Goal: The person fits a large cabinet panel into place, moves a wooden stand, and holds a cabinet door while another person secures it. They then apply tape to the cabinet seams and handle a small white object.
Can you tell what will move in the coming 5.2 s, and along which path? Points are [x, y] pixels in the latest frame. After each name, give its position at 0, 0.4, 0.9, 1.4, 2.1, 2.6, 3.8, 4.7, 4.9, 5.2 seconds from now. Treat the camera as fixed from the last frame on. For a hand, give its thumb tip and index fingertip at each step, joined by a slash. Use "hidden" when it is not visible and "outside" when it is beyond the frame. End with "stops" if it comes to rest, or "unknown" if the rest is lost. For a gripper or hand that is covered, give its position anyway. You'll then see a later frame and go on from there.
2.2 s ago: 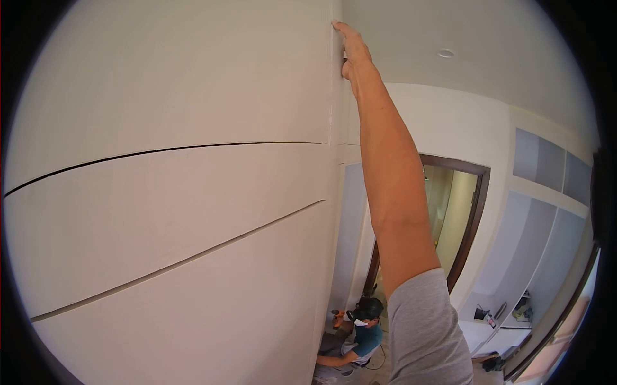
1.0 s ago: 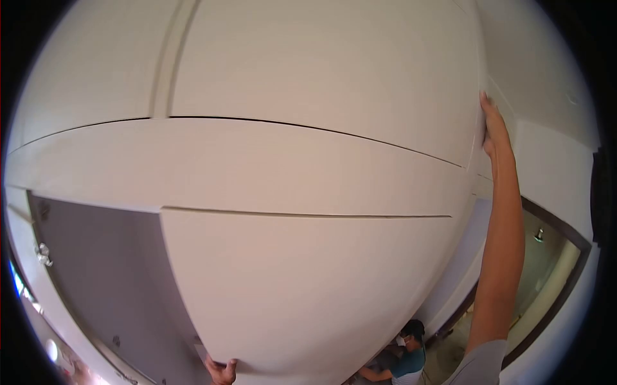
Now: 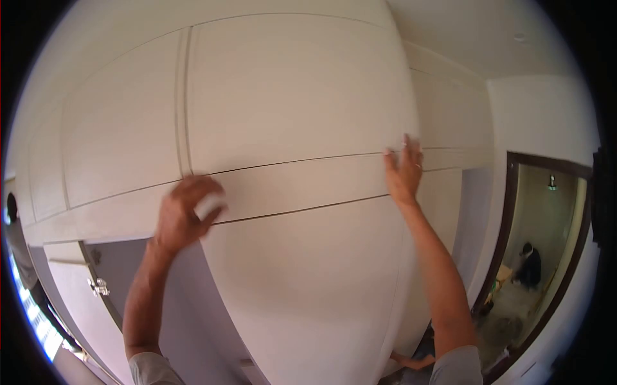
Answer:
left hand: [219, 209]/[219, 191] [233, 65]/[214, 42] [235, 48]/[216, 30] [186, 153]/[191, 137] [242, 137]/[234, 121] [300, 124]/[282, 93] [408, 171]/[388, 132] [413, 150]/[383, 119] [413, 154]/[384, 123] [416, 156]/[382, 128]
right hand: [386, 152]/[409, 135] [384, 159]/[404, 142] [385, 158]/[403, 140] [385, 159]/[398, 140] [390, 207]/[406, 186] [364, 350]/[371, 335] outside outside outside outside

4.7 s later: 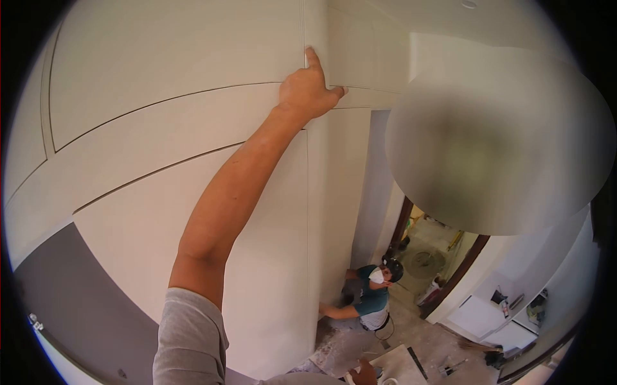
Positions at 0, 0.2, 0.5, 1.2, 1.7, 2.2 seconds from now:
left hand: [342, 93]/[303, 53] [342, 98]/[303, 58] [347, 100]/[301, 64] [337, 90]/[299, 55] [333, 100]/[300, 59] [305, 131]/[303, 107]
right hand: [349, 371]/[360, 359] [350, 373]/[361, 362] [347, 374]/[356, 365] [332, 365]/[341, 355] [340, 372]/[349, 364] [348, 366]/[354, 359]

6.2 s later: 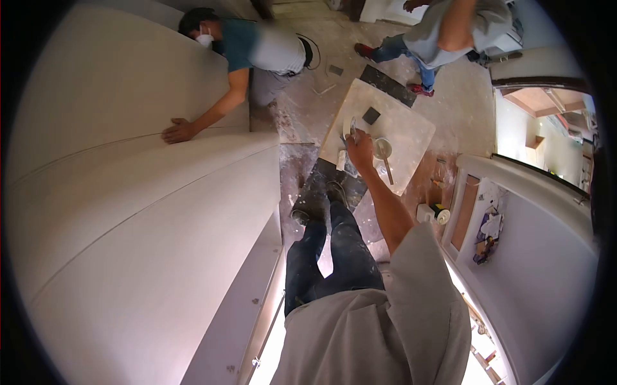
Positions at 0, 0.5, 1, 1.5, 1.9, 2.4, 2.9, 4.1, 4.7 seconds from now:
roll of masking tape: hidden [235, 277] [225, 335] [239, 331] [259, 327] [238, 326] [247, 332] [265, 357] [274, 332]

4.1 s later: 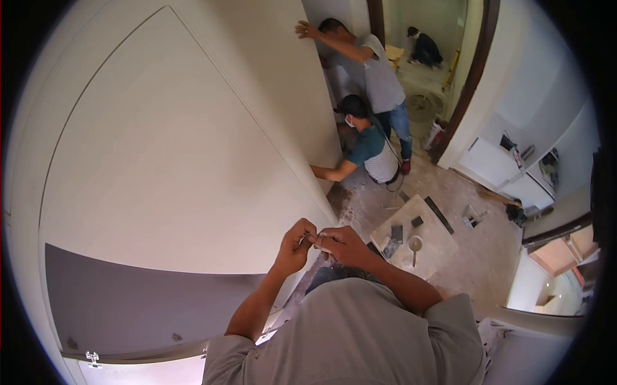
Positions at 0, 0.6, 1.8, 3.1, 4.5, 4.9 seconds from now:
roll of masking tape: [326, 246] [332, 248] [327, 225] [326, 260] [336, 250] [336, 250]
small torn piece of masking tape: hidden [281, 222] [307, 235] hidden hidden hidden
left hand: [311, 239]/[313, 237] [287, 224]/[283, 223] [309, 243]/[310, 230] [310, 260]/[314, 252] [319, 250]/[323, 245] [315, 251]/[317, 246]
right hand: [317, 239]/[319, 250] [325, 231]/[320, 236] [317, 232]/[318, 216] [315, 257]/[317, 250] [328, 251]/[334, 246] [321, 252]/[329, 247]

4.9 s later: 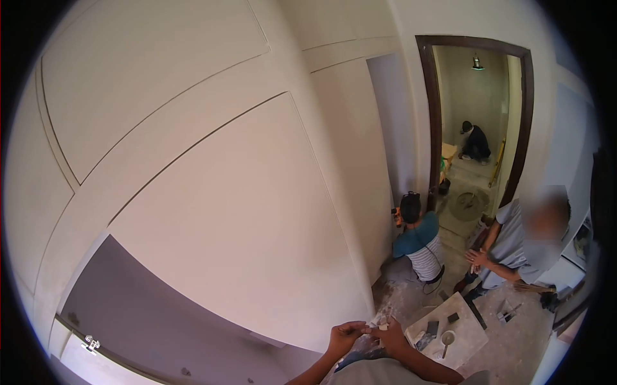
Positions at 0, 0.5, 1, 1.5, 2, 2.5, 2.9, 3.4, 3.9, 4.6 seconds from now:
roll of masking tape: [382, 330] [381, 327] [379, 333] [381, 330] [388, 334] [394, 334] [386, 333] [381, 332] [381, 335] [394, 312]
left hand: [362, 329]/[365, 326] [363, 330]/[369, 324] [361, 336]/[365, 332] [353, 334]/[351, 331] [362, 324]/[358, 336] [364, 328]/[368, 325] [362, 322]/[361, 320] [378, 331]/[378, 335] [379, 333]/[377, 336] [390, 306]/[389, 305]
right hand: [369, 330]/[376, 327] [370, 325]/[376, 324] [367, 334]/[372, 333] [368, 330]/[374, 328] [386, 333]/[381, 331] [394, 331]/[387, 331] [387, 334]/[381, 328] [384, 334]/[379, 329] [383, 341]/[390, 322] [389, 323]/[399, 298]

